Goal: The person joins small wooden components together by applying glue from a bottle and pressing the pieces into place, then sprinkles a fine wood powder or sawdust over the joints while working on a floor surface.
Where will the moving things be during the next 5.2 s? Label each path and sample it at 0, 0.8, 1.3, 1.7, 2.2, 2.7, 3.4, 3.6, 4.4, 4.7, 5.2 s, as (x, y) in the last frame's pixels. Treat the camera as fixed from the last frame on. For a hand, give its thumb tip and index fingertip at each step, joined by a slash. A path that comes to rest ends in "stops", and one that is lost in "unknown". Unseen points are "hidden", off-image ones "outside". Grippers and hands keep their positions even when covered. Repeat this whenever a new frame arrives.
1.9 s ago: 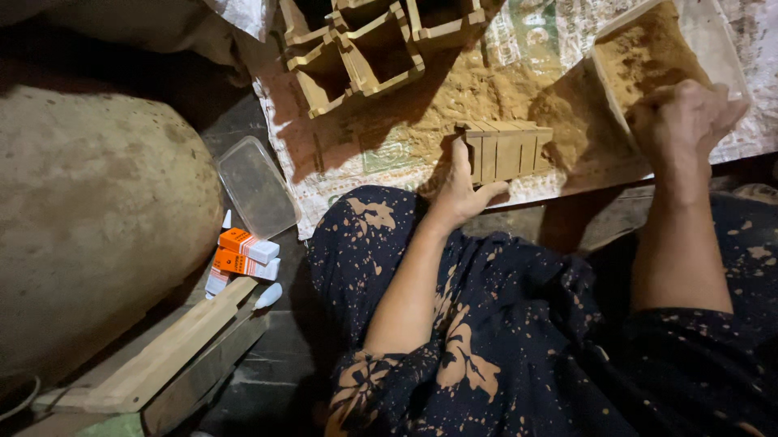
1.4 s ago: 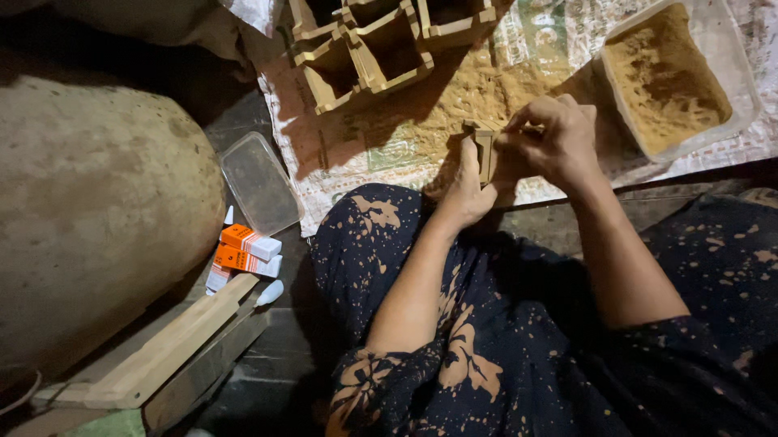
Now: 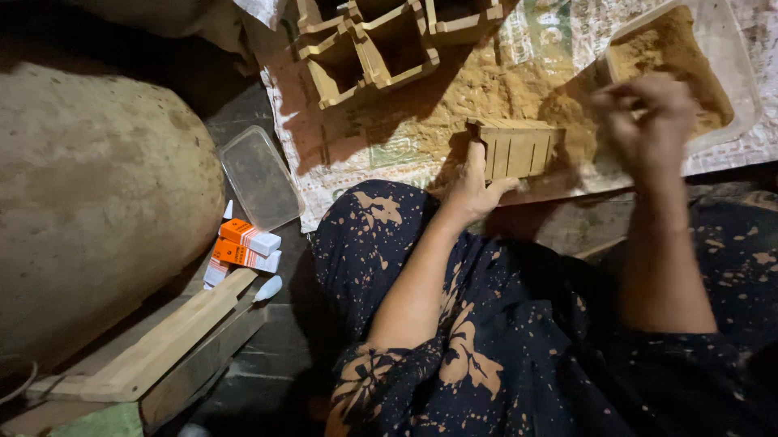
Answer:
small slatted wooden box: (515, 148) (502, 154) (514, 150) (513, 152) (509, 150) (513, 148) (500, 153) (508, 151) stops
left hand: (517, 182)/(490, 160) (514, 187)/(487, 150) (517, 180)/(486, 144) (514, 181)/(487, 157) (508, 181)/(492, 148) (515, 176)/(487, 158) (496, 181)/(487, 147) (499, 184)/(490, 143) (503, 176)/(488, 146) (516, 179)/(488, 156) (507, 176)/(489, 158)
right hand: (598, 92)/(597, 99) (478, 138)/(501, 107) (598, 63)/(602, 89) (664, 104)/(635, 113) (524, 128)/(532, 118) (641, 67)/(642, 70) (505, 137)/(516, 125) (510, 117)/(515, 111) (525, 89)/(533, 80) (663, 103)/(654, 105) (531, 137)/(538, 129)

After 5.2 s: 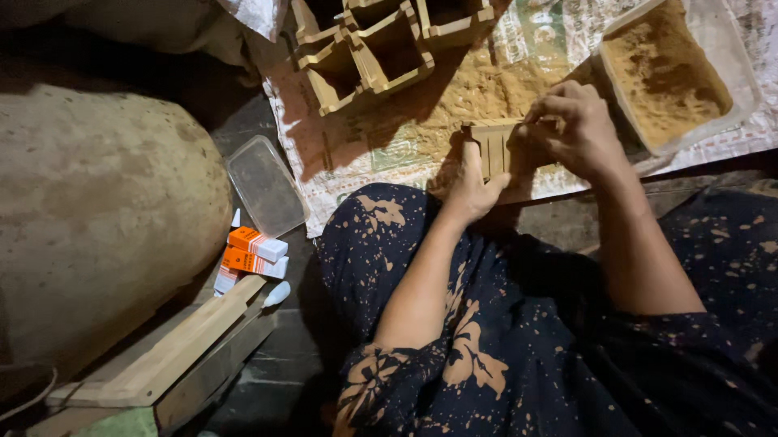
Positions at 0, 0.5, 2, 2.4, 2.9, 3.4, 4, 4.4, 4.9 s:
left hand: (506, 173)/(487, 156) (510, 176)/(485, 158) (510, 185)/(486, 148) (512, 182)/(481, 142) (513, 176)/(488, 152) stops
right hand: (528, 134)/(534, 125) (522, 113)/(531, 105) (543, 126)/(563, 113) (541, 126)/(564, 107) (645, 86)/(651, 81) (585, 114)/(589, 111) (517, 134)/(523, 117) (599, 78)/(601, 88) outside

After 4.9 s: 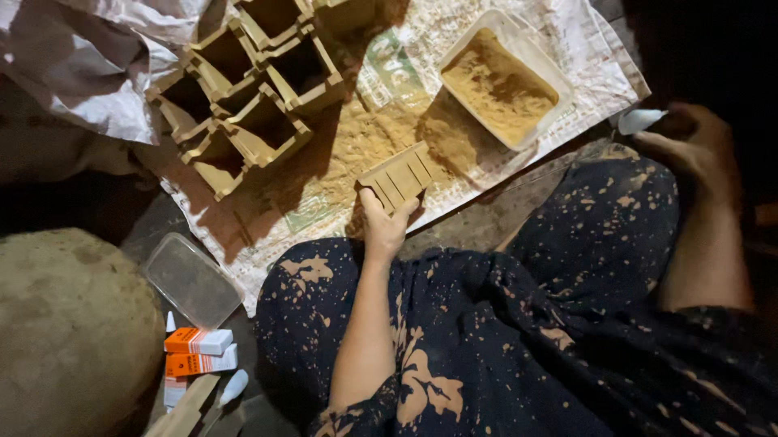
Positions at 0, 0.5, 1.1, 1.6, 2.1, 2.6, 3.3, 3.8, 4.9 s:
small slatted wooden box: (396, 177) (409, 176) (397, 169) (391, 172) (389, 173) (393, 172) (391, 176) (393, 177) (354, 155)
small white glue bottle: (641, 120) (632, 102) (400, 185) (391, 191) (387, 193) (391, 189) (412, 175) (424, 164) (543, 112)
left hand: (413, 201)/(384, 185) (337, 218)/(352, 192) (357, 182)/(385, 196) (341, 192)/(385, 193) (343, 184)/(382, 190) (348, 194)/(360, 208) (340, 188)/(371, 209) (340, 190)/(371, 209) (416, 216)/(348, 175)
right hand: (639, 139)/(669, 108) (610, 109)/(623, 98) (403, 186)/(398, 180) (394, 190)/(389, 186) (391, 190)/(384, 190) (399, 188)/(389, 185) (415, 175)/(412, 172) (432, 168)/(424, 159) (531, 122)/(550, 113)

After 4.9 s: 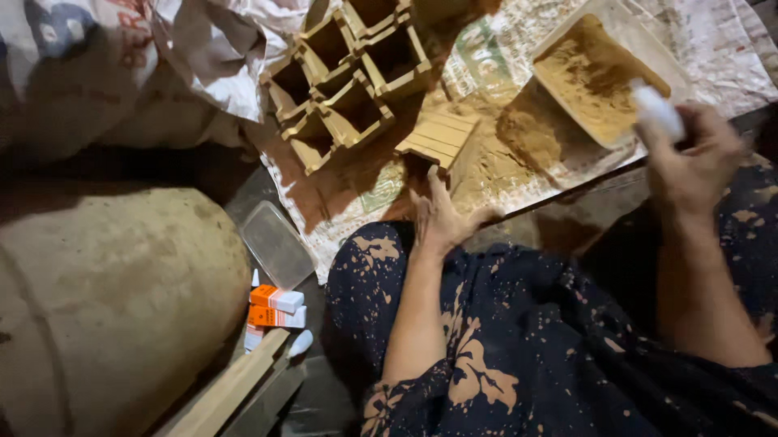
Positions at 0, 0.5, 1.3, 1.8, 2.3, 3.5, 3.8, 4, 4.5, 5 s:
small slatted wooden box: (440, 144) (435, 148) (476, 172) (514, 170) stops
left hand: (496, 209)/(430, 163) (450, 185)/(417, 155) (444, 178)/(439, 172) (461, 242)/(450, 241) (497, 242)/(485, 230) (478, 212)/(473, 194) (482, 222)/(448, 194) (484, 226)/(446, 203) (481, 219)/(455, 192) (496, 254)/(473, 251)

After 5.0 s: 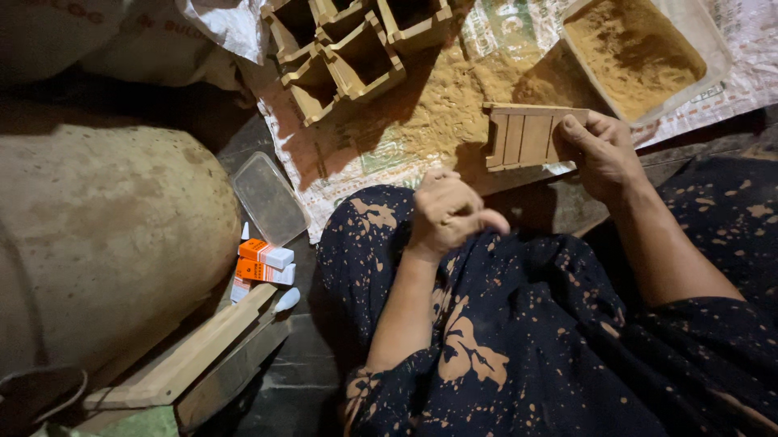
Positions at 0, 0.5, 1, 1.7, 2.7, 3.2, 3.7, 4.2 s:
small slatted wooden box: (531, 136) (515, 149) (467, 130) (472, 125) (467, 119) (473, 121) (462, 120) (460, 121)
left hand: (502, 226)/(478, 221) (502, 155)/(484, 177) (430, 131)/(448, 129) (436, 131)/(457, 146) (441, 134)/(456, 139) (445, 134)/(448, 129) (432, 132)/(451, 148) (429, 130)/(434, 159)
right hand: (565, 118)/(571, 143) (532, 132)/(545, 149) (610, 66)/(611, 59) (499, 136)/(507, 123) (511, 151)/(502, 116) (515, 144)/(496, 129) (528, 129)/(513, 127) (498, 149)/(475, 147)

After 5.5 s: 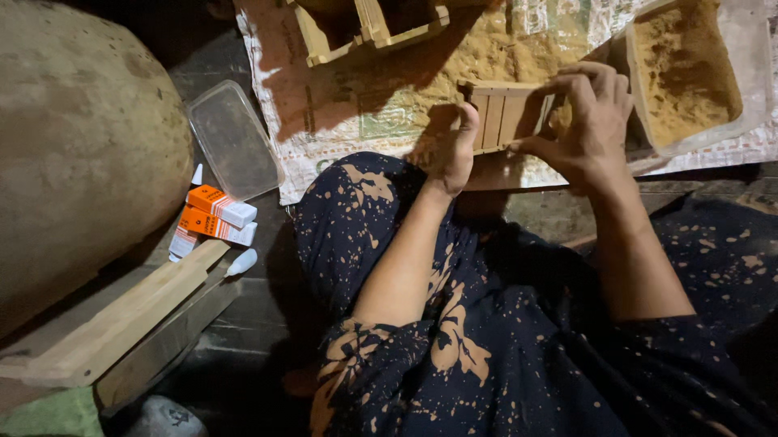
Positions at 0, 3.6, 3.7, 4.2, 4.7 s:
left hand: (468, 101)/(470, 131) (453, 102)/(480, 119) (451, 101)/(468, 120) (460, 106)/(457, 137) (457, 119)/(462, 98)
right hand: (513, 145)/(548, 87) (674, 96)/(676, 83) (664, 100)/(669, 86) (550, 127)/(567, 124) (559, 134)/(574, 119)

